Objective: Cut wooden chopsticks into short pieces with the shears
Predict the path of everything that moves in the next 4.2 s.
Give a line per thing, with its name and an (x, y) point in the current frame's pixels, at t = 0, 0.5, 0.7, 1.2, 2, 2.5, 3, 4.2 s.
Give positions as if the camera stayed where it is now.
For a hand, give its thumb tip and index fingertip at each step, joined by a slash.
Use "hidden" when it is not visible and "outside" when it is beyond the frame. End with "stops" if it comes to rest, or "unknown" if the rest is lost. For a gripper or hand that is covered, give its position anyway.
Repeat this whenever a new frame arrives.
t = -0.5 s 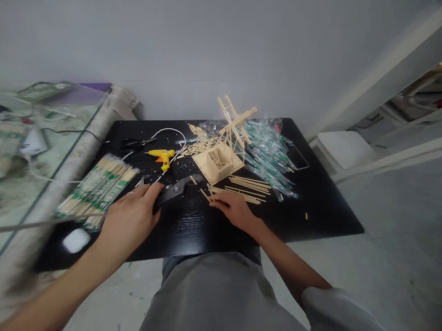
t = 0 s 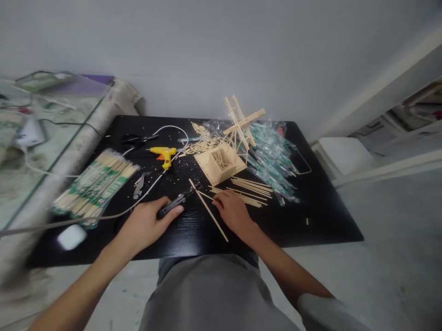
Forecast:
black-handled shears: (176, 202) (189, 204) (189, 204) (196, 205) (200, 212) (199, 214) (183, 203) (178, 138)
long wooden chopstick: (210, 211) (211, 200) (212, 200) (223, 221) (225, 243) (223, 242) (224, 240) (228, 233)
left hand: (182, 206)/(171, 214) (192, 205)/(183, 219) (193, 205)/(183, 218) (195, 207)/(186, 219) (199, 212)/(185, 230) (200, 213)/(183, 230) (193, 207)/(182, 217) (190, 152)/(187, 154)
right hand: (213, 201)/(212, 202) (209, 202)/(205, 206) (210, 201)/(207, 208) (216, 207)/(216, 216) (215, 223)/(209, 203) (213, 225)/(208, 205) (214, 222)/(211, 198) (219, 213)/(215, 209)

